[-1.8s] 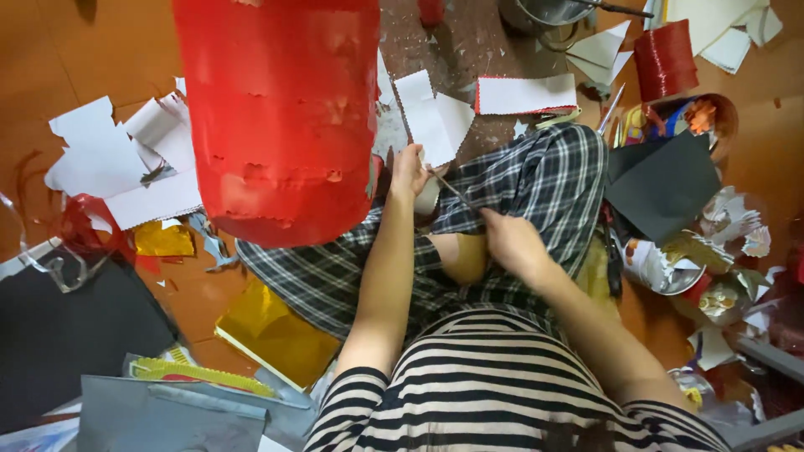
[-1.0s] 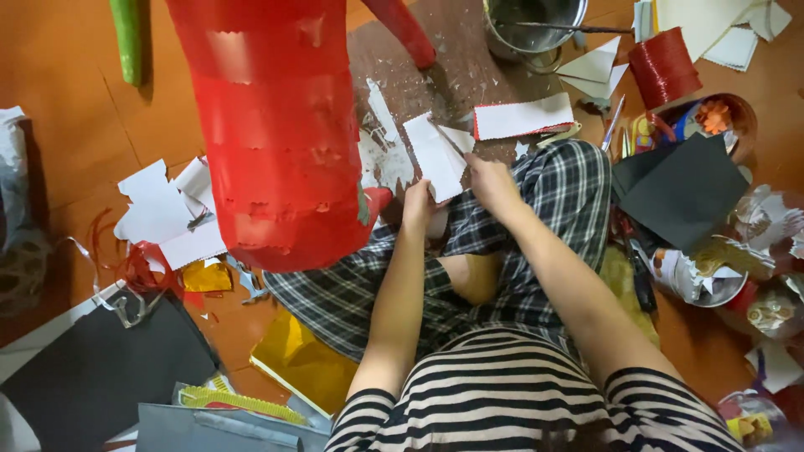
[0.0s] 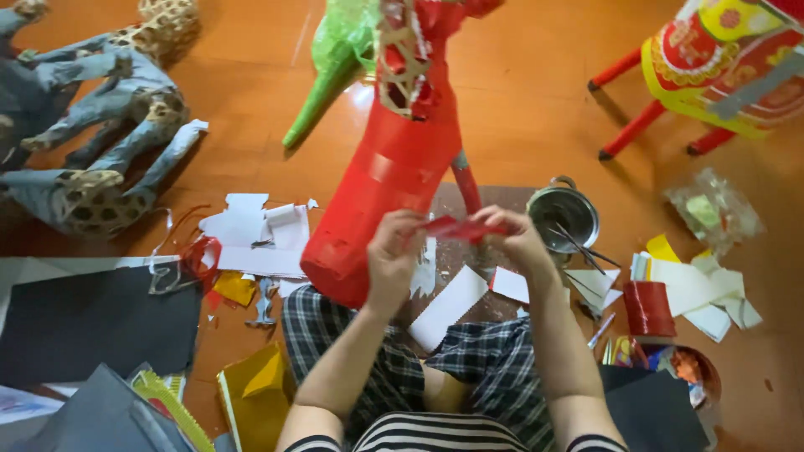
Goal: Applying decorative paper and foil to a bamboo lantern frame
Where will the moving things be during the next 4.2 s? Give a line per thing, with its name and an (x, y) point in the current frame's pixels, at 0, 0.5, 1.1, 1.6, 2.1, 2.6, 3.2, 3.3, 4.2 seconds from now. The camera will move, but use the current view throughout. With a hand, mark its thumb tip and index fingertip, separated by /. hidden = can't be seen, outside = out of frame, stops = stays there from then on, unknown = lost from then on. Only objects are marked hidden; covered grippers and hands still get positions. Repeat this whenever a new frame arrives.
thin glue spreading stick: (578, 247) (578, 247) (578, 247) (578, 247) (562, 240) (553, 236) (535, 257) (536, 255) (470, 295)
red paper strip with white back: (455, 229) (412, 143) (411, 136) (410, 136) hidden hidden hidden hidden hidden
red paper strip with white back: (510, 285) (510, 285) (510, 285) (510, 285) (510, 285) (518, 289) (510, 311) (510, 309) (445, 295)
left hand: (428, 232)/(426, 223) (358, 93)/(369, 104) (381, 89)/(376, 72) (365, 92)/(392, 77) (371, 148)/(376, 126) (487, 300)/(492, 290) (493, 309)/(492, 293) (493, 305)/(492, 296) (440, 309)/(430, 311)
right hand: (476, 241)/(482, 234) (446, 133)/(457, 141) (454, 115)/(463, 100) (445, 147)/(449, 104) (510, 195)/(515, 168) (558, 266)/(561, 253) (548, 275)/(542, 266) (549, 272)/(546, 266) (488, 317)/(482, 305)

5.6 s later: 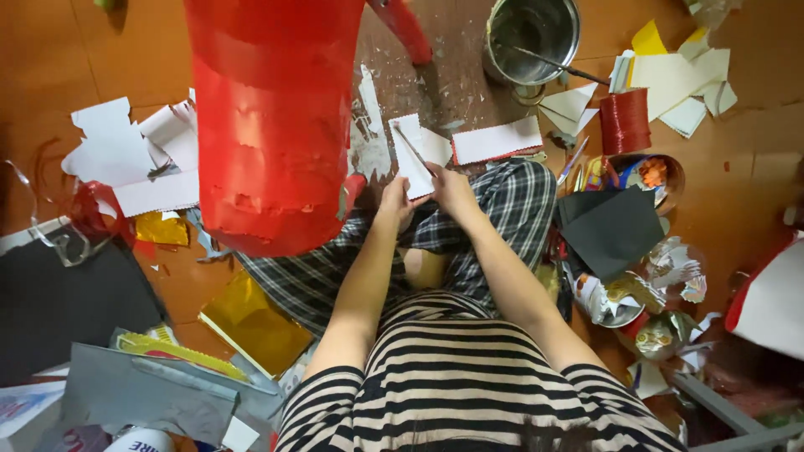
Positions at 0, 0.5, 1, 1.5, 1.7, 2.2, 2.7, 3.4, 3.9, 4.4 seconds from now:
thin glue spreading stick: (415, 149) (428, 140) (457, 140) (566, 137) (674, 134) stops
red paper strip with white back: (411, 156) (418, 153) (428, 151) (463, 153) (486, 141) (281, 7) outside outside outside outside
left hand: (411, 174)/(409, 173) (409, 190)/(407, 170) (417, 191)/(421, 175) (450, 144)/(451, 141) (437, 132)/(426, 123) outside outside outside outside outside
right hand: (435, 181)/(426, 165) (441, 176)/(433, 158) (470, 166)/(459, 151) (500, 123)/(492, 85) (463, 125)/(459, 109) outside outside outside outside outside

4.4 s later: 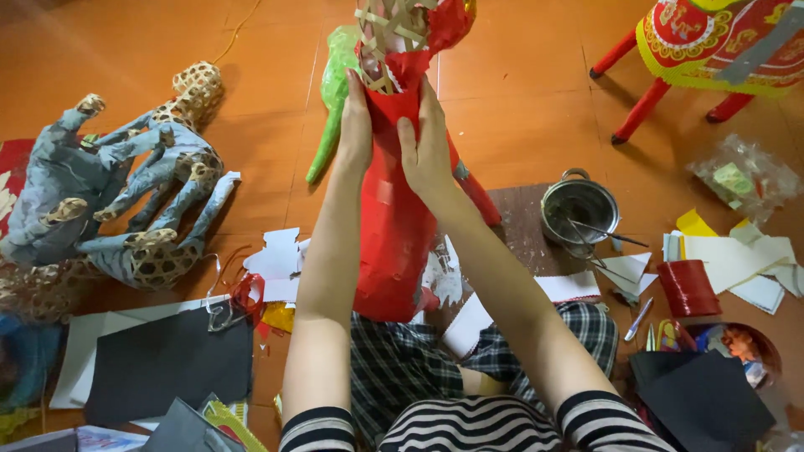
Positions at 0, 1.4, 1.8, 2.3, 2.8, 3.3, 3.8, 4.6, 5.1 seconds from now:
thin glue spreading stick: (583, 241) (564, 245) (552, 247) (526, 296) (471, 308) (493, 336) (470, 286) (596, 242) (596, 242)
red paper strip with white back: (391, 108) hidden hidden hidden hidden hidden hidden hidden (439, 140)
red paper strip with white back: (565, 286) (539, 309) (538, 311) (471, 298) (461, 300) (465, 298) (467, 302) (508, 254) (433, 104)
left hand: (349, 73)/(375, 67) (519, 308)/(516, 298) (522, 311)/(520, 305) (468, 315)/(466, 315) (463, 316)/(460, 316) (459, 310)/(454, 315) (458, 318)/(457, 325) (500, 261)/(498, 258) (364, 105)/(366, 108)
right hand: (402, 120)/(420, 79) (565, 269)/(575, 251) (566, 278)/(563, 270) (538, 305)/(529, 305) (501, 333)/(491, 324) (511, 360)/(506, 358) (491, 324)/(483, 308) (514, 277)/(507, 245) (480, 117)/(486, 114)

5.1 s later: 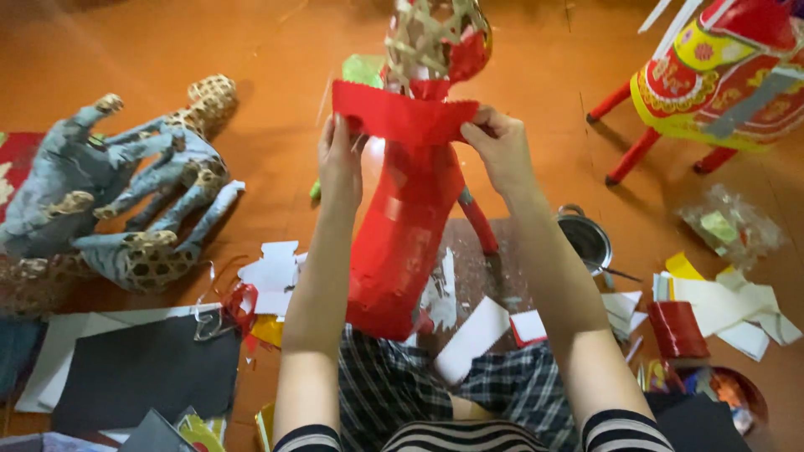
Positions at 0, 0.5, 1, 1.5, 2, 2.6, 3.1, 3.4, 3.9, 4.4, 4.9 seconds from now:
thin glue spreading stick: (573, 264) (573, 264) (573, 264) (573, 264) hidden hidden (552, 244) (549, 239) (538, 260) (460, 284) (478, 328)
red paper strip with white back: (404, 117) (411, 104) (414, 99) (411, 87) hidden hidden hidden hidden hidden hidden hidden
red paper strip with white back: (528, 325) (528, 325) (528, 325) (528, 325) (531, 324) (536, 323) (526, 358) (527, 345) (459, 324) stops
left hand: (344, 114)/(346, 118) (377, 76)/(379, 80) (391, 75)/(389, 58) (357, 59)/(386, 40) (374, 118)/(396, 126) (494, 312)/(495, 311) (513, 338)/(509, 327) (514, 325)/(516, 320) (460, 326)/(457, 322) (455, 333)/(451, 331) (449, 325)/(447, 332)
right hand: (460, 133)/(465, 130) (444, 97)/(444, 104) (443, 90)/(436, 83) (454, 81)/(459, 73) (461, 114)/(463, 103) (527, 319)/(519, 309) (554, 290)/(552, 278) (558, 298)/(557, 285) (558, 309)/(548, 302) (482, 335)/(477, 317) (506, 380)/(498, 371)

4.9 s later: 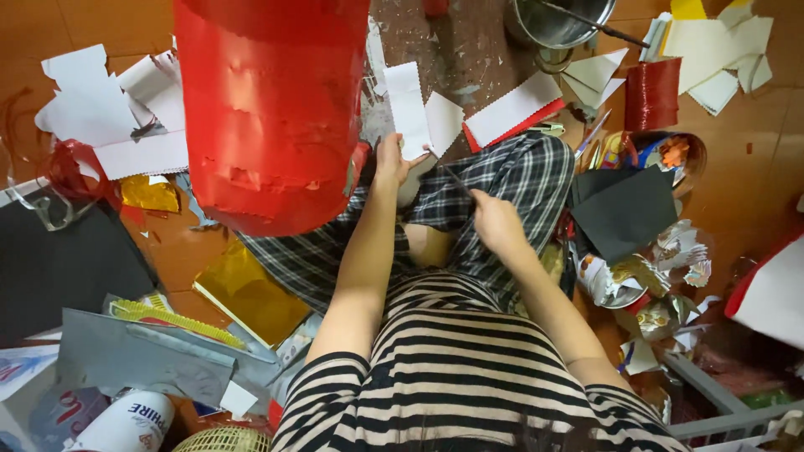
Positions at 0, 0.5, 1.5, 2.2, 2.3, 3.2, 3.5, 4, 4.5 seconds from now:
thin glue spreading stick: (452, 176) (427, 120) (460, 112) outside stops
red paper strip with white back: (408, 110) (415, 121) (411, 112) (460, 59) (475, 65) hidden hidden hidden hidden
left hand: (404, 131)/(401, 133) (413, 143)/(407, 139) (412, 133)/(407, 130) (478, 108)/(469, 81) (442, 65)/(428, 48) unknown
right hand: (479, 207)/(468, 193) (455, 166)/(438, 139) (466, 118)/(470, 133) (492, 103)/(496, 103) (494, 95)/(505, 95) unknown

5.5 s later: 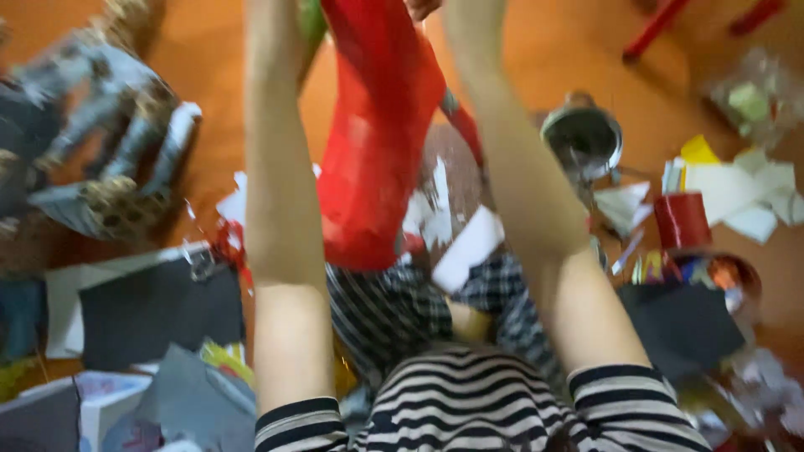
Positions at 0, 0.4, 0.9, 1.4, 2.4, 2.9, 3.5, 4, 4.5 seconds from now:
thin glue spreading stick: (592, 150) (592, 150) (563, 150) (498, 212) (481, 252) (449, 188) (603, 162) hidden hidden
long red paper strip with white back: (467, 249) (482, 209) (474, 233) (451, 218) (443, 212) (447, 212) (490, 214) outside outside
right hand: outside (548, 171)/(547, 166) (582, 183)/(576, 172) (520, 237)/(512, 228) (499, 282)/(492, 273) (466, 220)/(458, 205) (505, 223)/(501, 189) outside outside

